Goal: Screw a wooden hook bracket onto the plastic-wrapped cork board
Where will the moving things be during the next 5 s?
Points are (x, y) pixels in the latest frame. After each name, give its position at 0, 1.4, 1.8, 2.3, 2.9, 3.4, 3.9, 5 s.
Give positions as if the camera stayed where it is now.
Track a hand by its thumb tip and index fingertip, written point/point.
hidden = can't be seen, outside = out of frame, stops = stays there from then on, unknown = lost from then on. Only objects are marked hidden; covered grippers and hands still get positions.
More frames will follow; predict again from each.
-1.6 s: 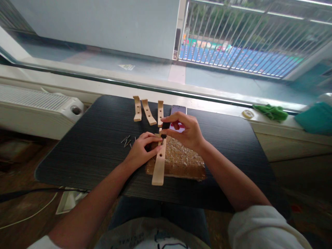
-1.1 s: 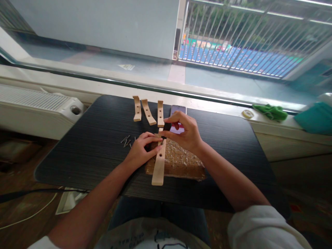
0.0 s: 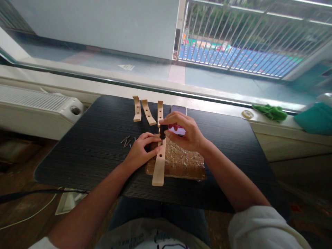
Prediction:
right hand: (166, 131)/(159, 125) (163, 133)/(154, 125) (161, 134)/(153, 126) (159, 134)/(156, 124) (159, 133)/(159, 124) (165, 130)/(159, 123) (167, 132)/(158, 125) (162, 136)/(154, 131)

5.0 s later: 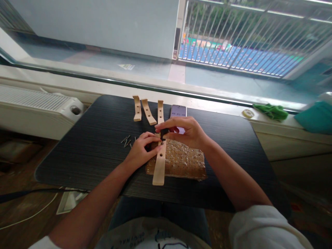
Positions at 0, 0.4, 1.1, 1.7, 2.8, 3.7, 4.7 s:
right hand: (163, 136)/(154, 130) (161, 136)/(157, 126) (159, 133)/(166, 126) (160, 131)/(167, 127) (167, 133)/(170, 126) (160, 135)/(162, 126) (164, 132)/(164, 127)

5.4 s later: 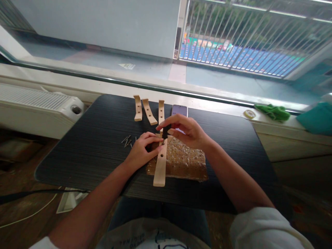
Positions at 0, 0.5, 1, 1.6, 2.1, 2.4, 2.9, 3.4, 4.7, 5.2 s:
right hand: (168, 132)/(161, 125) (170, 132)/(160, 127) (166, 133)/(163, 126) (163, 134)/(166, 125) (162, 130)/(169, 124) (162, 131)/(168, 123) (169, 132)/(166, 125) (168, 133)/(167, 125) (164, 134)/(159, 125) (161, 134)/(162, 124)

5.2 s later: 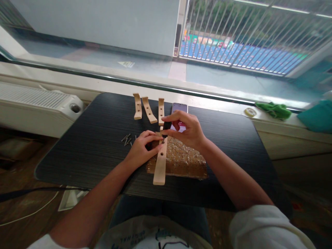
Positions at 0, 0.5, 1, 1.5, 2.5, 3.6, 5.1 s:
right hand: (161, 133)/(161, 122) (161, 131)/(165, 123) (161, 130)/(164, 123) (169, 128)/(163, 123) (165, 130)/(157, 122) (160, 131)/(161, 122) (166, 129)/(163, 126)

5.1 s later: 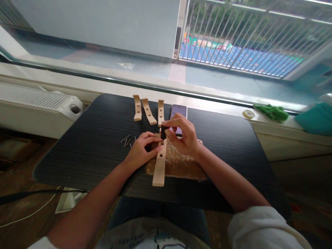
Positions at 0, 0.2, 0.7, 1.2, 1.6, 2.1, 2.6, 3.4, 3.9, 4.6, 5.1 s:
right hand: (166, 131)/(162, 127) (166, 131)/(162, 128) (165, 132)/(155, 127) (165, 132)/(156, 125) (162, 131)/(158, 123) (161, 131)/(160, 123) (161, 129)/(162, 125) (168, 132)/(157, 124) (165, 132)/(157, 125) (162, 134)/(160, 124) (163, 131)/(164, 125)

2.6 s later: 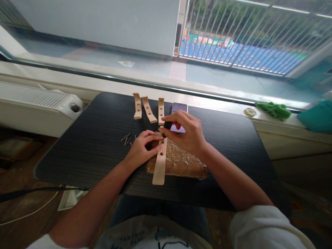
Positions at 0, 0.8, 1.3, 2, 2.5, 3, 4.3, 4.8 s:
right hand: (161, 127)/(162, 123) (168, 130)/(157, 122) (165, 130)/(157, 123) (162, 132)/(161, 122) (163, 129)/(164, 123) (167, 128)/(157, 123) (164, 130)/(158, 123) (163, 132)/(160, 124)

